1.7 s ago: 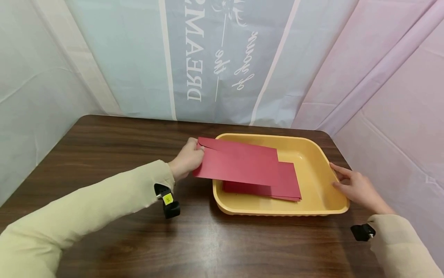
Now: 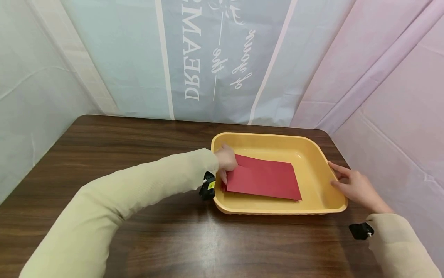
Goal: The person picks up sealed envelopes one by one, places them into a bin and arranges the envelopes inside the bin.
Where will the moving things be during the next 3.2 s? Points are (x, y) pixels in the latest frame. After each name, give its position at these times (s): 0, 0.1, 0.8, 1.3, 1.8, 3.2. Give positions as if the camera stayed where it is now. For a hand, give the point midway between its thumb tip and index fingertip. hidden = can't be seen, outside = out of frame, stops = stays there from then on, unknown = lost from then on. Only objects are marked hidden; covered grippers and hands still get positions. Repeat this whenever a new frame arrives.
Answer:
left hand: (233, 156) (234, 158) (233, 158) (235, 158) (227, 153) (177, 152)

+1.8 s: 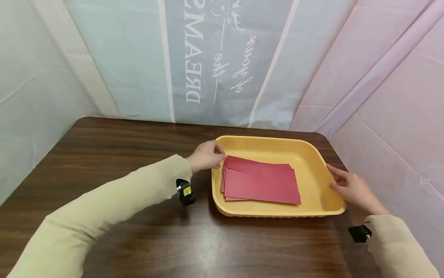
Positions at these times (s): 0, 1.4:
left hand: (228, 156) (178, 154)

